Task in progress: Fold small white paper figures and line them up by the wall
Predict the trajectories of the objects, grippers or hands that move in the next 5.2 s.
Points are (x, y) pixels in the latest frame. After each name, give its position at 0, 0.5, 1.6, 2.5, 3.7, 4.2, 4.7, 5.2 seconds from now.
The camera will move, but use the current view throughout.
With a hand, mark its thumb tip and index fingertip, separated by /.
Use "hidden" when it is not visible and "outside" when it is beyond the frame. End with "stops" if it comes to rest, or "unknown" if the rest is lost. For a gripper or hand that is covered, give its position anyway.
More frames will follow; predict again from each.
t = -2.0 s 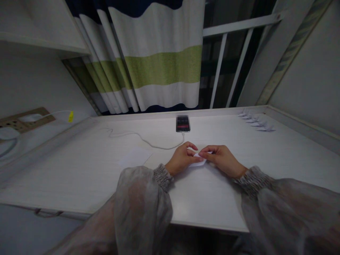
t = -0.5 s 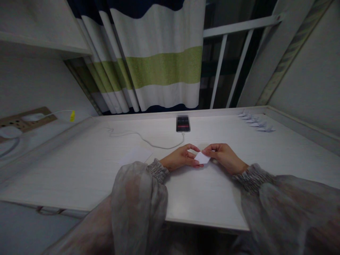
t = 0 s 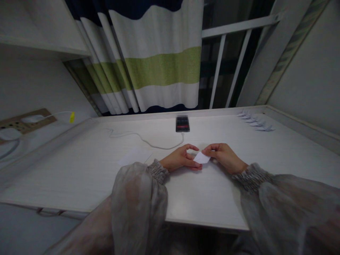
small folded white paper: (201, 158) (203, 157) (200, 157) (196, 157) (196, 154) (199, 161) (197, 158) (194, 158)
left hand: (200, 166)/(198, 153) (199, 160)/(199, 149) (201, 156)/(198, 151) (198, 161)/(191, 146) (202, 160)/(196, 145) (197, 159)/(195, 148) (197, 149)/(192, 140) (196, 155)/(194, 142)
right hand: (202, 152)/(204, 155) (203, 151)/(205, 154) (201, 151)/(203, 153) (207, 152)/(206, 147) (202, 152)/(202, 147) (202, 152)/(200, 155) (200, 154)/(203, 154) (203, 160)/(198, 156)

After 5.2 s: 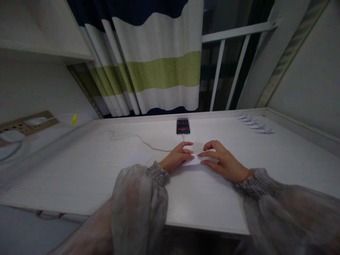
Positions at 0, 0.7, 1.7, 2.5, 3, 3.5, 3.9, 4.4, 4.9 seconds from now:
left hand: (196, 158)/(194, 145) (196, 164)/(196, 165) (198, 169)/(196, 166) (193, 166)/(192, 167) stops
right hand: (203, 163)/(198, 159) (200, 167)/(198, 168) (200, 164)/(199, 167) stops

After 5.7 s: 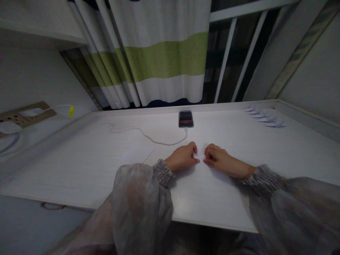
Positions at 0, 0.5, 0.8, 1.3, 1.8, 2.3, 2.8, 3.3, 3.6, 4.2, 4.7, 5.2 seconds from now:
small folded white paper: (201, 159) (202, 159) (202, 160) (204, 160) (204, 161) (202, 160) (202, 159) (204, 158) (205, 157) (203, 155) (203, 145) (203, 148)
left hand: (198, 162)/(197, 155) (198, 162)/(198, 157) (198, 162)/(198, 158) (204, 161)/(199, 161) (201, 163)/(198, 160) (196, 163)/(199, 160) (197, 163)/(201, 155) (206, 166)/(204, 156) (207, 165)/(206, 155) (204, 161)/(206, 148) (207, 148)/(201, 141) (203, 151)/(202, 148)
right hand: (205, 160)/(207, 162) (206, 160)/(208, 158) (208, 161)/(209, 159) (211, 162)/(208, 160) (211, 162)/(209, 161) (212, 162)/(207, 162) (205, 160)/(207, 157) (206, 161)/(206, 156) (208, 160)/(208, 156) (205, 159)/(204, 156) (207, 151)/(207, 151) (212, 151)/(208, 153)

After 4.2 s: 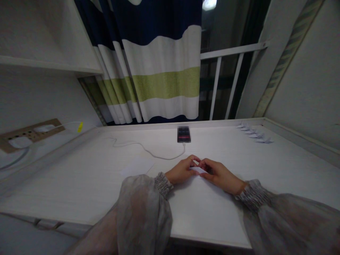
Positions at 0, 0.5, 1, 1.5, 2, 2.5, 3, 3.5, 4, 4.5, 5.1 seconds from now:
small folded white paper: (198, 169) (197, 160) (198, 163) (200, 172) (200, 172) (200, 170) stops
left hand: (199, 175)/(201, 163) (201, 162)/(196, 156) (198, 165)/(197, 162) (199, 174)/(200, 173) (198, 173)/(199, 173) (196, 172)/(197, 173) stops
right hand: (200, 173)/(199, 170) (201, 165)/(202, 165) (206, 166)/(203, 168) (204, 172)/(201, 176) (202, 172)/(202, 175) (205, 170)/(204, 173) stops

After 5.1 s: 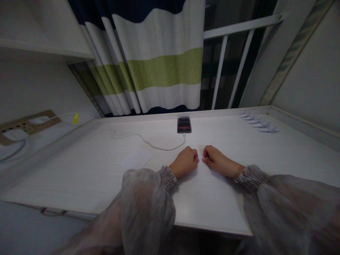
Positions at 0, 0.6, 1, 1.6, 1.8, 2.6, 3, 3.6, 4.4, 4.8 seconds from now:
left hand: (198, 160)/(197, 160) (198, 160)/(198, 157) (198, 162)/(198, 158) (194, 163)/(196, 158) (194, 163)/(196, 161) (196, 162)/(201, 162) (197, 161)/(202, 159) (196, 159)/(205, 151) stops
right hand: (204, 159)/(204, 158) (200, 158)/(203, 159) (201, 161)/(202, 160) (208, 162)/(204, 160) (208, 162)/(204, 159) (207, 160)/(201, 163) (202, 162)/(197, 166) (203, 166)/(202, 164) (202, 164)/(202, 167) (201, 162)/(203, 166)

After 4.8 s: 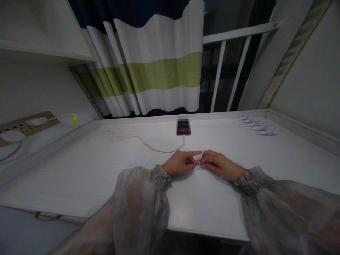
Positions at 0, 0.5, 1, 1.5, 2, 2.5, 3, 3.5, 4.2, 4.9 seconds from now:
left hand: (196, 166)/(202, 153) (196, 167)/(202, 152) (197, 168)/(202, 162) (198, 166)/(200, 162) (198, 166)/(196, 166) (197, 166)/(194, 167) (196, 166)/(197, 167) (195, 166)/(194, 166) (196, 168)/(196, 165) (197, 169)/(200, 165)

